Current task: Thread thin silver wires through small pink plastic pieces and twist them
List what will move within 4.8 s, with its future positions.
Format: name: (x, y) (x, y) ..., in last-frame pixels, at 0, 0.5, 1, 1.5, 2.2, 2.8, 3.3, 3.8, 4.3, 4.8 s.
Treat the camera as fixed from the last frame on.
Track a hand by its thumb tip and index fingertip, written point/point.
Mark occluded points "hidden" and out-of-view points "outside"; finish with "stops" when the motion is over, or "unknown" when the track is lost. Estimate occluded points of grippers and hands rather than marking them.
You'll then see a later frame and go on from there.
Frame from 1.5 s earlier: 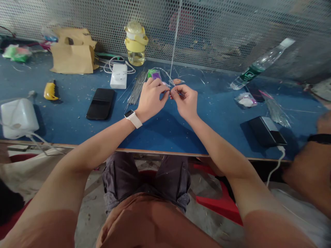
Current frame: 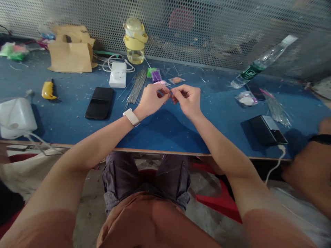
left hand: (171, 95)/(169, 96) (170, 94)/(169, 94) (168, 95)/(168, 97) (162, 98)/(166, 100) (164, 97)/(166, 99) (171, 96)/(167, 100) (175, 94)/(169, 98) (178, 99)/(169, 103) (171, 92)/(169, 96) (169, 92)/(168, 96)
right hand: (172, 88)/(171, 95) (172, 88)/(171, 96) (170, 86)/(171, 96) (165, 91)/(170, 98) (164, 93)/(168, 97) (169, 92)/(168, 96) (172, 90)/(169, 92) (172, 93)/(170, 97) (169, 88)/(168, 91) (167, 89)/(167, 91)

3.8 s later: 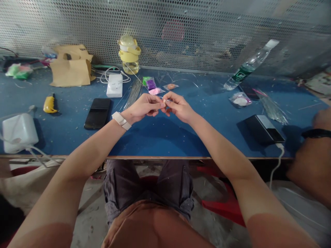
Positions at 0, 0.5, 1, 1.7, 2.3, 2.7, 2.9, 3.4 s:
left hand: (171, 106)/(163, 110) (165, 99)/(163, 102) (163, 99)/(162, 102) (160, 100)/(161, 102) (159, 101)/(161, 103) (161, 101)/(164, 101) stops

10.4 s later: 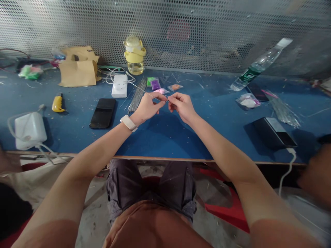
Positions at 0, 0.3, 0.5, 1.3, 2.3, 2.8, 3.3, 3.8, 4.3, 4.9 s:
thin silver wire piece: (163, 96) (163, 96) (163, 96) (164, 97) (164, 102) (165, 103) (165, 104) (165, 105) (165, 105) (162, 101)
left hand: (164, 102)/(167, 103) (164, 102)/(167, 102) (165, 102)/(166, 101) (164, 102)/(166, 101) (163, 105)/(165, 107) (162, 107)/(165, 109) (162, 108)/(164, 109) (163, 110)/(164, 111) (161, 108)/(164, 111) (164, 104)/(166, 107)
right hand: (164, 95)/(169, 101) (165, 96)/(169, 101) (166, 97)/(169, 101) (164, 96)/(168, 102) (166, 103)/(164, 103) (168, 107)/(166, 106) (168, 107)/(165, 107) (169, 110)/(167, 110) (168, 109)/(165, 110) (167, 103)/(164, 103)

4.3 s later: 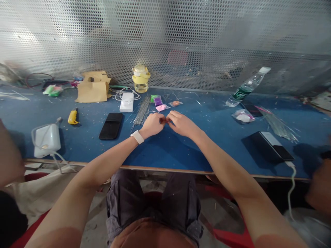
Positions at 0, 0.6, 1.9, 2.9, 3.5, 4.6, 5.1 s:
thin silver wire piece: (167, 119) (164, 116) (167, 116) (164, 113) (165, 113) (167, 109) (166, 110)
left hand: (163, 122)/(165, 124) (166, 119)/(167, 121) (167, 119)/(168, 119) (167, 116)/(167, 122) (168, 115)/(166, 122) (163, 114)/(167, 116) (166, 115)/(168, 118)
right hand: (169, 122)/(167, 124) (168, 117)/(166, 117) (167, 116)/(168, 117) (166, 115)/(167, 116) stops

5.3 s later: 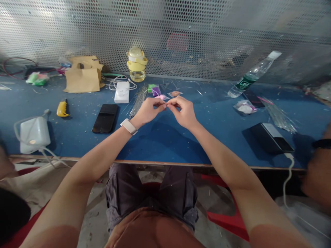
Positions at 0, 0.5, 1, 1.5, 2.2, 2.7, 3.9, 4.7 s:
right hand: (167, 104)/(166, 107) (166, 103)/(166, 106) (166, 103)/(166, 105) (168, 102)/(168, 104) (165, 102)/(167, 105) (164, 104)/(167, 106) (169, 102)/(169, 103) (172, 98)/(170, 102)

